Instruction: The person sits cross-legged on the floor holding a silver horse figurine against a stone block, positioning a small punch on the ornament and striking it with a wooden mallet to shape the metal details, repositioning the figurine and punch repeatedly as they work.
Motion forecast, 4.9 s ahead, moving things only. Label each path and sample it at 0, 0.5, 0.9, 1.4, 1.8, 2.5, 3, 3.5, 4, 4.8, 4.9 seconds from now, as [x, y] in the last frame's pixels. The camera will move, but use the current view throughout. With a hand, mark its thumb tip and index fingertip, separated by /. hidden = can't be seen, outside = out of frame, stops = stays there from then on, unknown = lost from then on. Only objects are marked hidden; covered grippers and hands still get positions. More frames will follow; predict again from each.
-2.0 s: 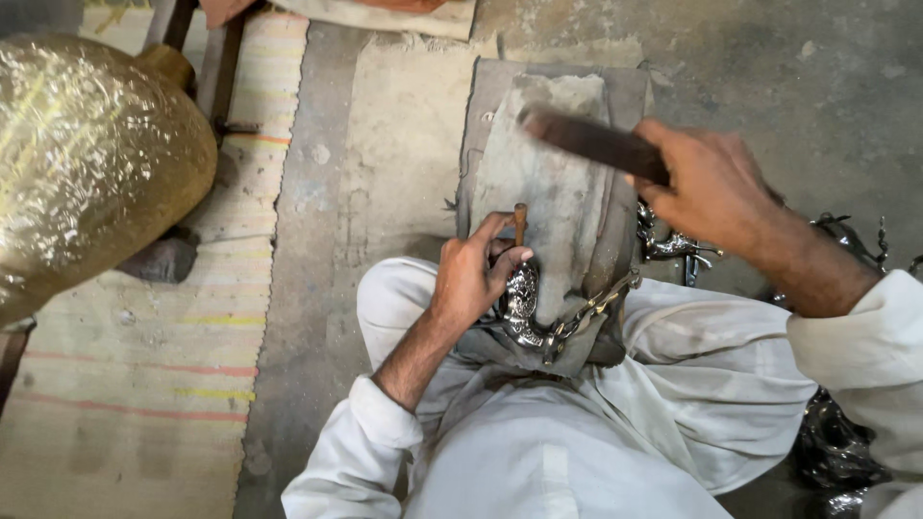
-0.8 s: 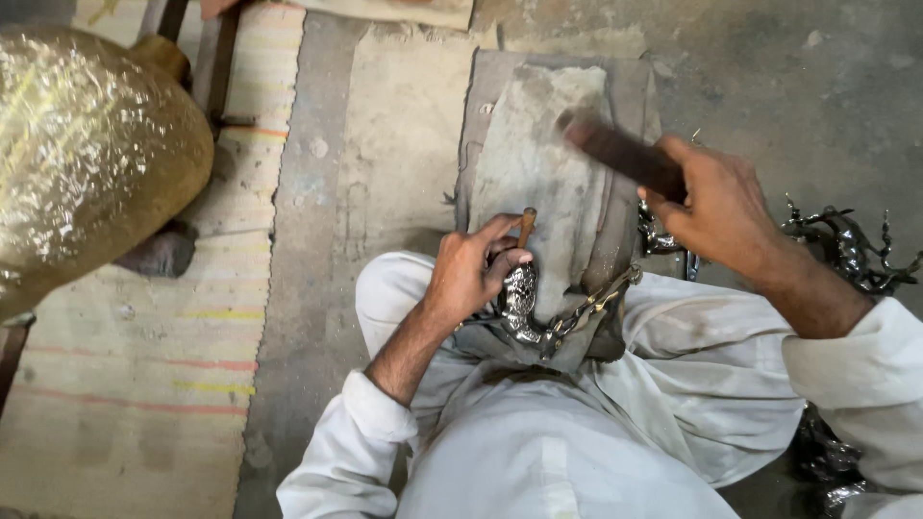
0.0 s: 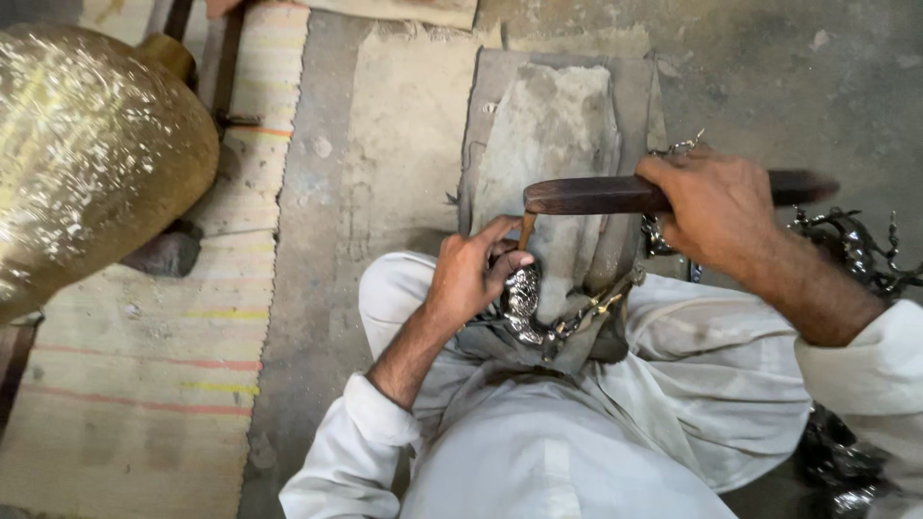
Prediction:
dark wooden mallet stick: [678, 192] [671, 202] [674, 211] [682, 209] [683, 192] [681, 207] [688, 214] [706, 300] [678, 309] [650, 335] [651, 335]
small brown punch: [524, 242] [523, 244] [526, 249] [522, 246] [523, 251] [522, 251] [523, 248] [440, 244] [508, 232] [508, 244] [510, 245]
left hand: [529, 254]/[519, 218] [530, 260]/[522, 224] [528, 262]/[523, 226] [526, 263]/[519, 229] [529, 270]/[522, 234] [525, 264]/[520, 231] [518, 260]/[519, 228] [460, 260]/[447, 231] [517, 252]/[511, 216] [522, 266]/[514, 234] [522, 267]/[514, 235]
right hand: [659, 203]/[656, 176] [659, 216]/[650, 189] [658, 227]/[655, 189] [670, 227]/[657, 194] [665, 206]/[674, 180] [667, 222]/[656, 189] [673, 226]/[661, 193] [687, 284]/[676, 289] [659, 298]/[643, 287] [614, 306]/[616, 312] [614, 307]/[617, 313]

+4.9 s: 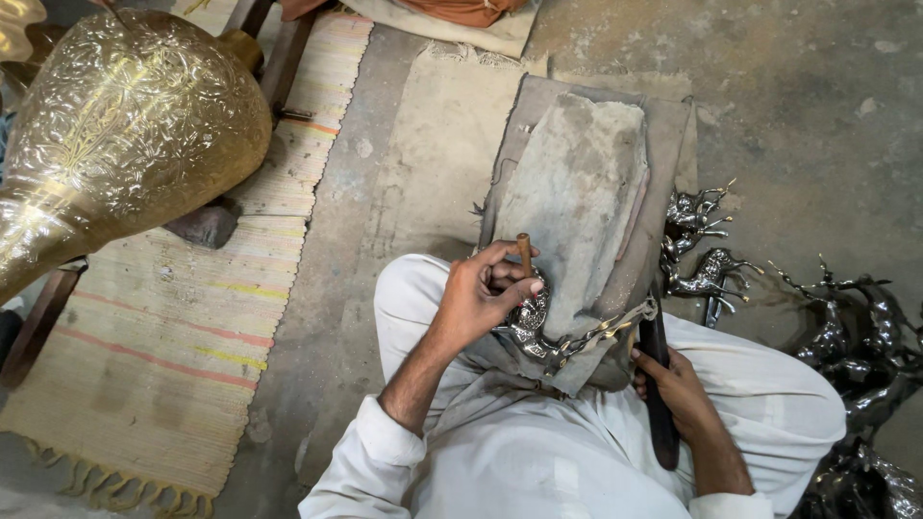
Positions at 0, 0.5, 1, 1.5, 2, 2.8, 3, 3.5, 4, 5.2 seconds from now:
dark wooden mallet stick: [658, 376] [661, 372] [853, 373] [832, 359] [698, 308] [695, 242] [691, 242] [704, 223] [709, 252] [684, 257]
small brown punch: [526, 262] [526, 260] [510, 273] [516, 242] [545, 257] [551, 259] [550, 260] [557, 260] stops
left hand: [536, 285]/[532, 253] [537, 284]/[533, 250] [516, 299]/[497, 219] [524, 264]/[517, 226] [549, 273]/[542, 239] [556, 276]/[546, 242] [557, 276]/[548, 242] [559, 278]/[552, 245] stops
right hand: [624, 342]/[626, 348] [633, 340]/[633, 347] [800, 349]/[814, 336] [801, 330]/[811, 322] [667, 322]/[673, 309] [683, 256]/[687, 223] [685, 255]/[687, 223] [686, 256]/[697, 227] [689, 258]/[701, 235] [674, 280]/[687, 258]

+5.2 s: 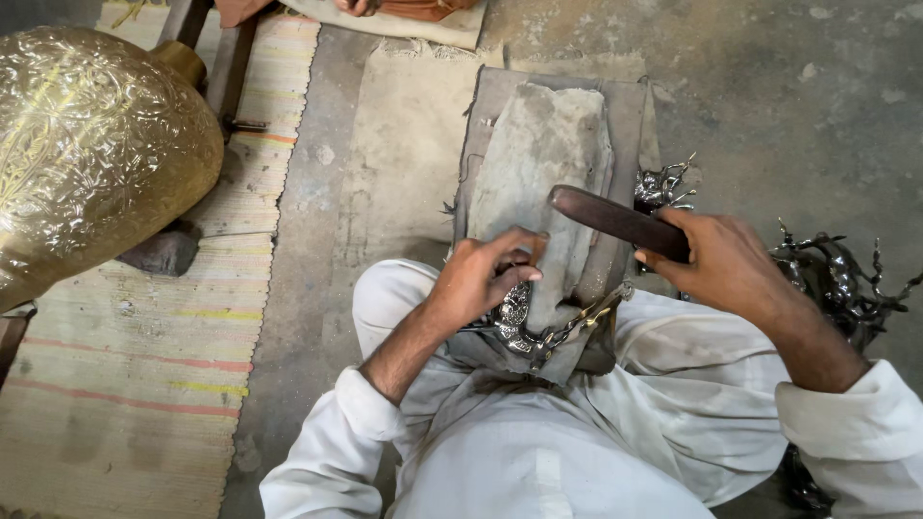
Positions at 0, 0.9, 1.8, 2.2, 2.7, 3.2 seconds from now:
dark wooden mallet stick: [656, 235] [679, 246] [691, 248] [674, 259] [678, 240] [684, 253]
left hand: [536, 272]/[534, 239] [544, 280]/[543, 250] [543, 280]/[548, 249] [542, 280]/[551, 247] [538, 273]/[536, 238] [539, 273]/[540, 240]
right hand: [649, 258]/[659, 235] [664, 257]/[675, 232] [669, 269]/[677, 242] [675, 272]/[683, 245] [669, 256]/[681, 227] [685, 272]/[671, 238]

